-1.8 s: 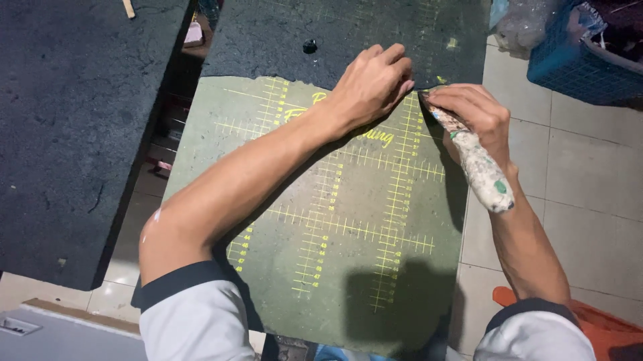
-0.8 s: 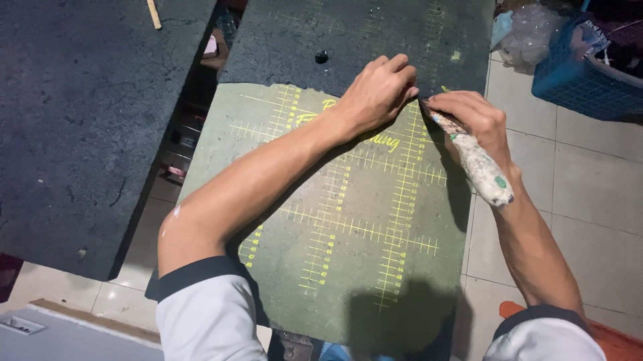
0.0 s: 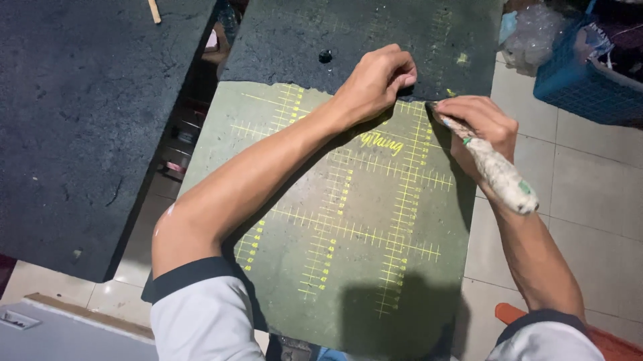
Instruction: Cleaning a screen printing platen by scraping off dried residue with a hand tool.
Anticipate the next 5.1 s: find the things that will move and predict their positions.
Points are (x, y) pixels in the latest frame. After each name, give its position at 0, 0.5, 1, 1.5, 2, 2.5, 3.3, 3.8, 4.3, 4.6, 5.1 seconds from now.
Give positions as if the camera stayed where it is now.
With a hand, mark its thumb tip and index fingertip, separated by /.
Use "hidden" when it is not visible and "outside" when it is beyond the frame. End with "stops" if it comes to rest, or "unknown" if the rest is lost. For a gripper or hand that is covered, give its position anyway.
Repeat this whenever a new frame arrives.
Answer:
paint-stained scraper with white handle: (484, 155) (472, 157) (464, 157) (463, 158) (462, 156) (469, 155) (457, 150) (463, 154) (459, 150) stops
left hand: (407, 75)/(404, 84) (406, 72)/(407, 81) (395, 42)/(403, 54) (394, 47)/(402, 58) (395, 46)/(399, 61) (405, 61)/(402, 70) (405, 89)/(404, 88) (401, 85)/(403, 90) (404, 83)/(397, 90) (410, 96)/(402, 92) (402, 85)/(398, 96)
right hand: (446, 111)/(437, 111) (441, 124)/(430, 111) (429, 130)/(423, 114) (430, 129)/(420, 114) (426, 127)/(420, 112) (427, 118)/(421, 109) (427, 120)/(418, 107) (430, 121)/(422, 109) (433, 118)/(422, 107) (428, 110)/(421, 102) (434, 111)/(422, 104)

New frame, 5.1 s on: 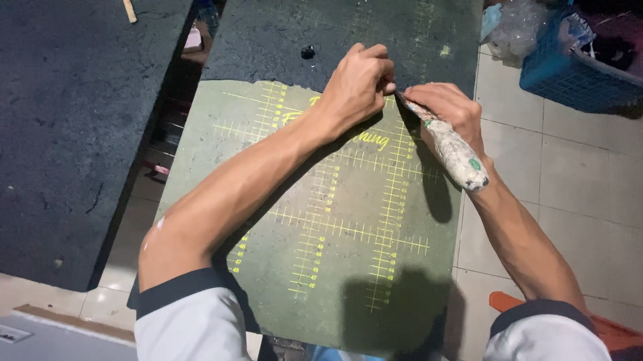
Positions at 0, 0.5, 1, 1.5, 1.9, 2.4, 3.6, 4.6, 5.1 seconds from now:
paint-stained scraper with white handle: (443, 137) (446, 128) (436, 136) (433, 137) (433, 133) (437, 139) (432, 131) (422, 129) (423, 131)
left hand: (386, 79)/(382, 89) (382, 78)/(376, 88) (385, 76)/(379, 84) (385, 68)/(380, 77) (387, 63)/(385, 76) (384, 84)/(386, 75) (374, 80)/(382, 87) (378, 73)/(382, 80) (377, 76)/(383, 81)
right hand: (417, 104)/(405, 97) (404, 103)/(401, 97) (407, 109)/(394, 96) (407, 105)/(394, 96) (404, 104)/(392, 95) (411, 106)/(396, 100) (407, 101)/(392, 96) (397, 97)/(386, 92) (398, 101)/(387, 93)

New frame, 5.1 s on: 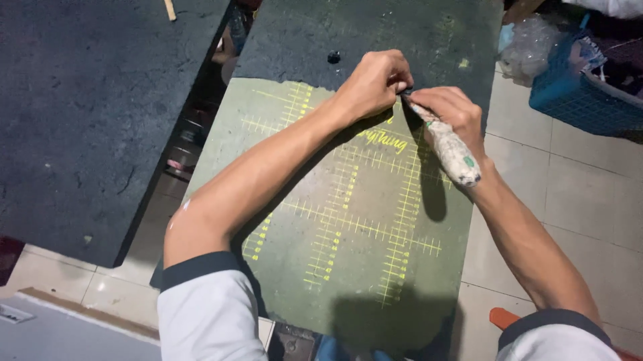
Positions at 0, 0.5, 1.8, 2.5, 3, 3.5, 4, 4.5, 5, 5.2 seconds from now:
paint-stained scraper with white handle: (442, 136) (443, 135) (443, 139) (440, 140) (441, 139) (443, 140) (440, 139) (442, 134) (468, 119) (440, 133)
left hand: (400, 83)/(405, 88) (399, 82)/(407, 90) (394, 100)/(412, 79) (377, 84)/(409, 83) (380, 82)/(408, 84) (381, 81)/(409, 84) (390, 77)/(409, 83) (378, 83)/(408, 84) stops
right hand: (420, 107)/(410, 99) (414, 105)/(412, 100) (420, 103)/(408, 101) (412, 118)/(404, 101) (409, 112)/(401, 101) (410, 111)/(400, 102) (404, 110)/(399, 102) (408, 102)/(401, 100) (413, 92)/(409, 86) (413, 104)/(399, 101)

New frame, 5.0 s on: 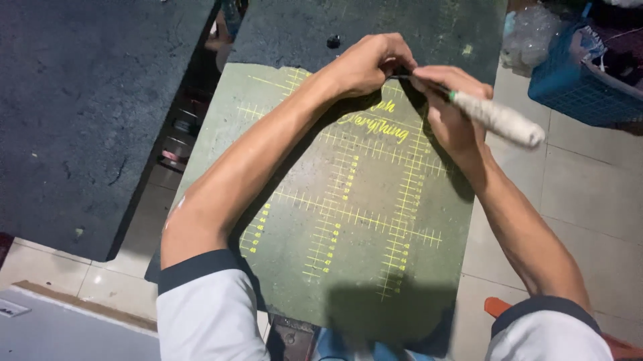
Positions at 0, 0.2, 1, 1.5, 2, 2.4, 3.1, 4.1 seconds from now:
paint-stained scraper with white handle: (474, 107) (444, 122) (485, 118) (441, 129) (489, 104) (483, 100) (429, 125) (433, 121)
left hand: (379, 65)/(413, 71) (379, 66)/(413, 71) (404, 93)/(412, 70) (394, 72)/(410, 72) (373, 28)/(384, 35) (383, 67)/(379, 61) (381, 75)/(377, 74) (379, 69)/(375, 71)
right hand: (417, 80)/(413, 73) (416, 92)/(402, 89) (429, 76)/(430, 74) (422, 103)/(410, 90) (430, 73)/(428, 69) (416, 83)/(409, 80) (398, 113)/(395, 82) (391, 91)/(393, 81)

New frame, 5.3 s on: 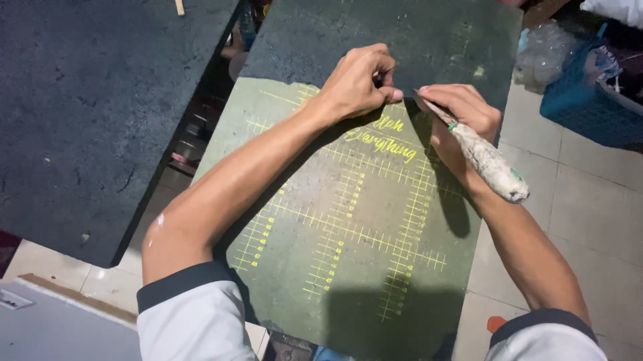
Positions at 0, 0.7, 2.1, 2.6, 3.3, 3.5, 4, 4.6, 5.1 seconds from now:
paint-stained scraper with white handle: (469, 143) (429, 150) (425, 142) (424, 144) (427, 147) (424, 143) (434, 143) (420, 145) (423, 146)
left hand: (401, 96)/(378, 90) (394, 88)/(376, 84) (378, 88)/(368, 88) (378, 85)/(369, 86) (379, 80)/(372, 83) stops
right hand: (422, 96)/(419, 95) (399, 115)/(393, 107) (401, 113)/(395, 103) (395, 111)/(393, 103) (405, 112)/(394, 106) (396, 114)/(393, 102) (405, 103)/(395, 105) (395, 116)/(393, 105) (394, 134)/(390, 106)

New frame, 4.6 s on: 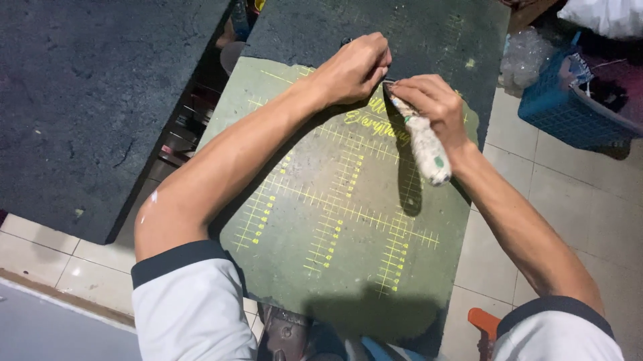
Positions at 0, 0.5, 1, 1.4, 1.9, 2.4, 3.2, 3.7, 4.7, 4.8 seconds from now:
paint-stained scraper with white handle: (419, 128) (423, 127) (420, 128) (445, 138) (424, 139) (416, 133) (417, 129) (421, 129) (407, 139) (411, 134)
left hand: (382, 65)/(377, 67) (383, 65)/(376, 66) (379, 57)/(380, 60) (372, 61)/(374, 58) (370, 88)/(373, 79) (368, 82)/(365, 79) (368, 76)/(360, 77) (366, 63)/(362, 68) stops
right hand: (396, 100)/(394, 89) (397, 114)/(392, 89) (394, 107)/(392, 86) (401, 98)/(404, 87) (389, 108)/(381, 97) (385, 106)/(376, 91) (387, 107)/(378, 92) (394, 122)/(379, 95) (380, 98)/(375, 94) (379, 100)/(374, 90)

